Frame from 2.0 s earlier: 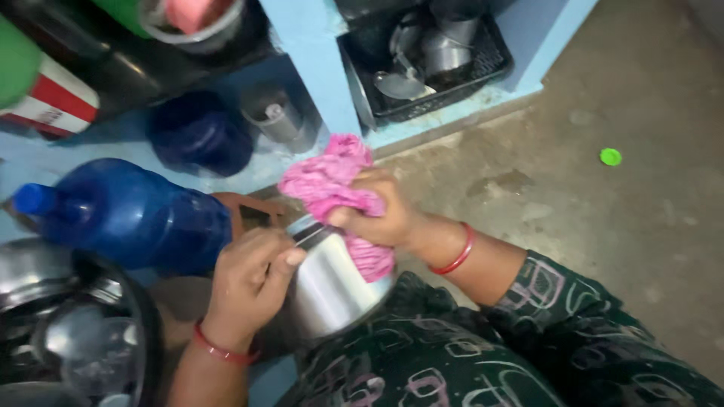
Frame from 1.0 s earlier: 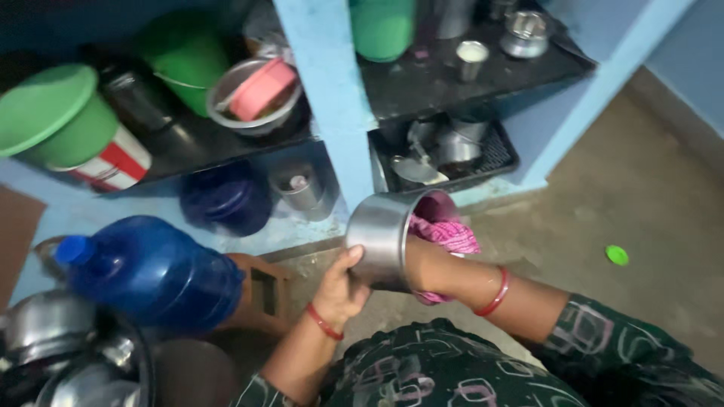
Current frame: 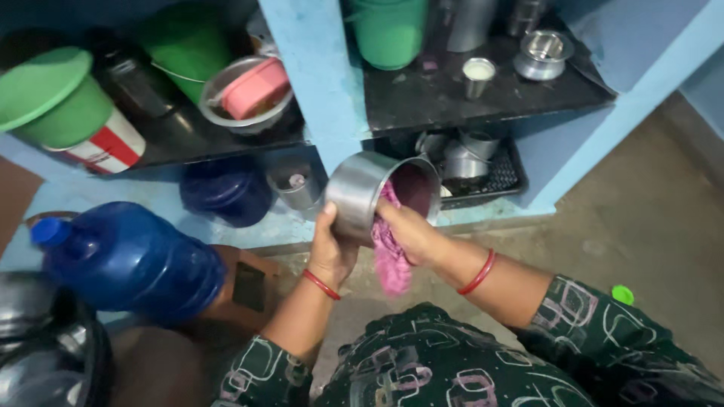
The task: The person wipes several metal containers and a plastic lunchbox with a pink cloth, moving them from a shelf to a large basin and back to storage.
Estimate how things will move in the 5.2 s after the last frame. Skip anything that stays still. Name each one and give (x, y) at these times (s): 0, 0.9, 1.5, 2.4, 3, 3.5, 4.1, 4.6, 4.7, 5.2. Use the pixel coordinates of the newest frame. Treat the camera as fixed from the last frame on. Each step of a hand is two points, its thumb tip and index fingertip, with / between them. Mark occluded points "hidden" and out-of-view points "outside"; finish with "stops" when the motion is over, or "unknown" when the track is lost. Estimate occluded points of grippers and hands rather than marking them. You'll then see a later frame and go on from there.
pink cloth: (393, 243) (494, 197) (514, 214) (526, 204) (505, 226) (470, 228) (302, 220) (54, 345) (11, 369) outside
straight-sided steel pot: (379, 198) (464, 192) (497, 193) (511, 189) (476, 225) (449, 204) stops
wide round steel pot: (23, 311) (23, 311) (23, 311) (23, 311) (23, 311) (23, 311) (23, 311) (23, 311) (23, 311) outside
black plastic basket: (464, 170) (464, 170) (464, 170) (484, 187) (471, 194) stops
left hand: (330, 203)/(352, 188) (400, 236)/(407, 237) (451, 249)/(452, 234) (471, 252)/(470, 249) (454, 299)/(461, 289) (438, 262)/(444, 245) (257, 276)/(256, 264) outside outside outside
right hand: (370, 210)/(352, 213) (464, 205)/(469, 202) (496, 222)/(495, 208) (506, 213)/(514, 208) (488, 225)/(494, 228) (473, 221)/(461, 220) (309, 230)/(306, 212) (60, 358)/(63, 337) (17, 379)/(18, 350) outside

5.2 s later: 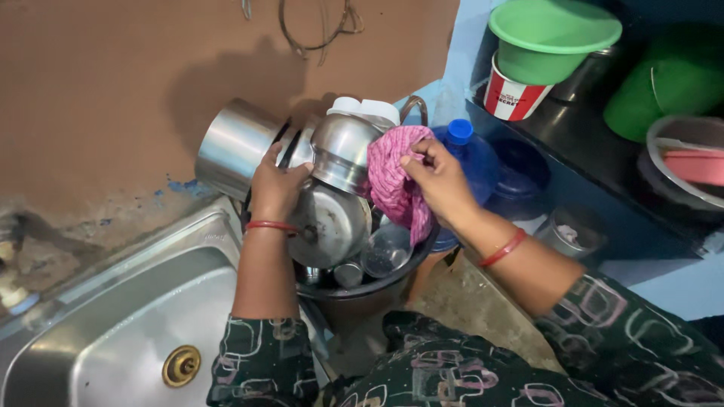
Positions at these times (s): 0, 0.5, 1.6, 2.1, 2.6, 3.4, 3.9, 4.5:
pink cloth: (398, 175) (422, 172) (544, 146) (588, 175) (612, 265) outside outside outside
wide round steel pot: (343, 151) (358, 140) (514, 201) (560, 230) (580, 208) (674, 325) outside outside
left hand: (307, 167)/(277, 146) (324, 157)/(297, 123) (479, 231)/(498, 144) (561, 251)/(556, 134) (562, 172)/(550, 136) outside outside outside
right hand: (406, 162)/(410, 155) (434, 161)/(440, 152) (527, 146)/(527, 124) (583, 189)/(586, 164) (696, 196)/(653, 179) outside outside outside

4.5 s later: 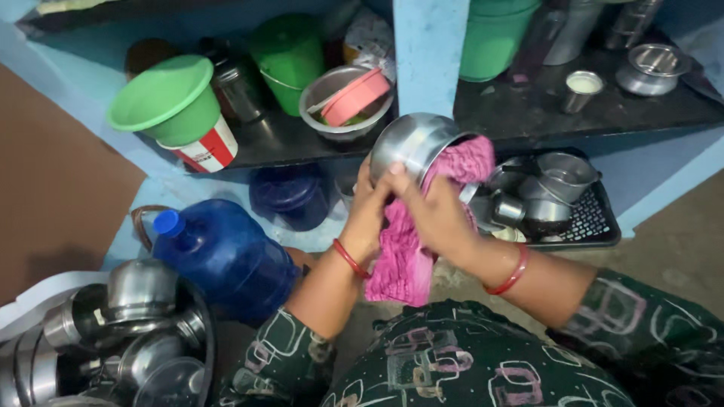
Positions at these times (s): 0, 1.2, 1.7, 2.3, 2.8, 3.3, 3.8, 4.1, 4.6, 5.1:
pink cloth: (416, 232) (486, 229) (470, 229) (488, 242) (488, 247) (453, 214) (277, 233) (142, 310) (110, 376) (15, 322)
wide round steel pot: (421, 156) (466, 175) (462, 182) (477, 235) (477, 245) (477, 214) (477, 214) hidden hidden hidden
left hand: (399, 163)/(383, 139) (441, 170)/(443, 153) (445, 172)/(440, 160) (449, 293)/(449, 291) (453, 326)/(451, 331) (425, 271)/(417, 267) (280, 246)/(301, 241) (65, 385)/(84, 364) outside outside
right hand: (399, 191)/(395, 191) (443, 191)/(435, 172) (448, 192)/(443, 195) (477, 225)/(483, 229) (483, 228)/(487, 229) (456, 204)/(453, 201) (287, 263)/(265, 220) (163, 305)/(135, 281) (92, 370)/(83, 356) (23, 334)/(7, 316)

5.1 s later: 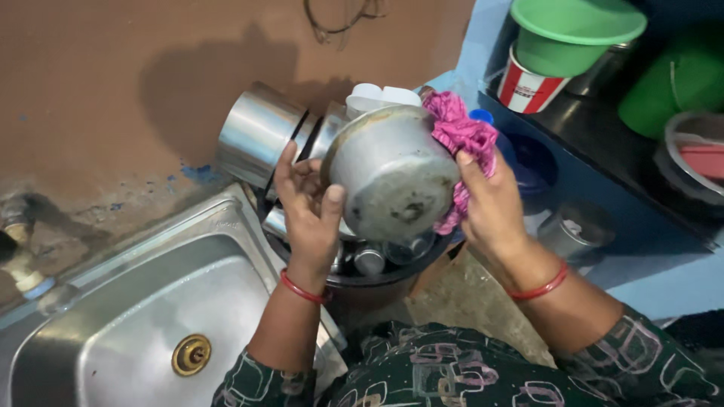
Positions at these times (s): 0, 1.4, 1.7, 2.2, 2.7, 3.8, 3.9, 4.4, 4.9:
pink cloth: (462, 141) (494, 150) (468, 134) (502, 133) (487, 197) (476, 217) (482, 220) (493, 218) (460, 207)
dull aluminium pot with patterned rim: (390, 175) (454, 193) (467, 198) (453, 203) (479, 248) (452, 222) (462, 229) stops
left hand: (338, 188)/(317, 159) (443, 214)/(443, 208) (435, 229)/(447, 209) (398, 188)/(428, 187) (447, 227)/(439, 225) (421, 214)/(432, 179) (428, 223)/(431, 184) (429, 222)/(436, 192) (436, 223)/(440, 193)
right hand: (463, 155)/(455, 131) (465, 181)/(478, 142) (512, 128)/(479, 129) (514, 133)/(498, 113) (481, 206)/(479, 194) (456, 250)/(467, 251) (437, 259)/(445, 255) (440, 232)/(450, 216) (454, 228)/(462, 220)

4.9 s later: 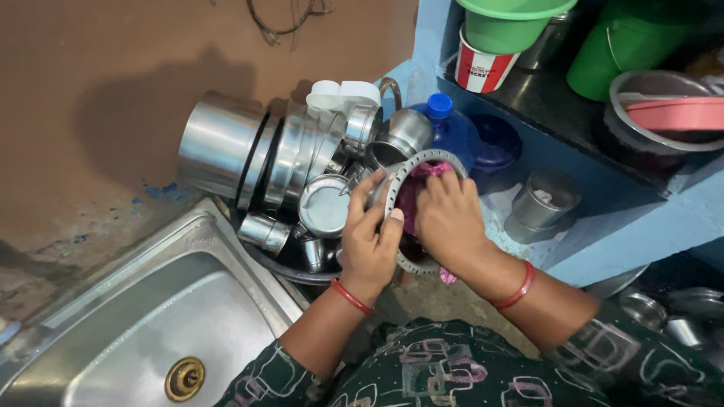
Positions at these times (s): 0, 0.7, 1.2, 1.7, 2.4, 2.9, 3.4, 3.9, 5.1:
pink cloth: (421, 192) (541, 249) (678, 391) outside (677, 370) (617, 277) (441, 193) (486, 166) (502, 158)
dull aluminium pot with patterned rim: (425, 210) (463, 195) (613, 302) (682, 356) (682, 347) (681, 334) stops
steel pot with flared neck: (402, 136) (402, 136) (402, 136) (402, 136) (402, 136) (402, 136) (402, 136) (395, 121) (491, 170)
left hand: (396, 212)/(396, 181) (417, 189)/(422, 172) (575, 263)/(563, 262) (626, 354)/(612, 344) (686, 358)/(680, 353) (611, 249)/(622, 260) (423, 180)/(424, 164) (399, 136)/(384, 122) (428, 155)/(449, 107)
right hand: (418, 213)/(425, 205) (516, 258)/(527, 205) (651, 344)/(659, 332) (661, 374)/(675, 374) (676, 345)/(676, 353) (660, 253)/(633, 239) (465, 196)/(465, 165) (516, 174)/(519, 144) (469, 141)/(462, 103)

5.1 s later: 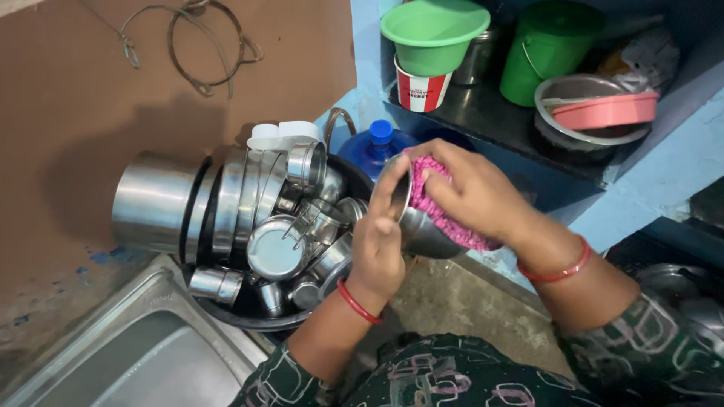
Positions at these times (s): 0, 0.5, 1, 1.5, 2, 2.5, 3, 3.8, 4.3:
pink cloth: (439, 201) (427, 228) (466, 216) (442, 199) (426, 246) (420, 283) (424, 270) (417, 277) (449, 278)
steel pot with flared neck: (428, 217) (415, 236) (417, 223) (374, 217) (387, 242) (391, 237) (398, 227) (391, 232) (411, 236)
left hand: (372, 211)/(388, 162) (372, 235)/(388, 166) (373, 204)/(364, 184) (392, 220)/(381, 208) (401, 241)/(402, 235) (377, 206)/(384, 191) (372, 196)/(389, 198) (361, 202)/(383, 206) (380, 206)/(401, 212)
right hand: (408, 191)/(399, 158) (419, 197)/(415, 178) (445, 179)/(412, 185) (440, 194)/(459, 168) (406, 292)/(401, 249) (391, 279)/(389, 247) (386, 275)/(386, 237) (424, 278)/(402, 265) (392, 250)/(383, 232)

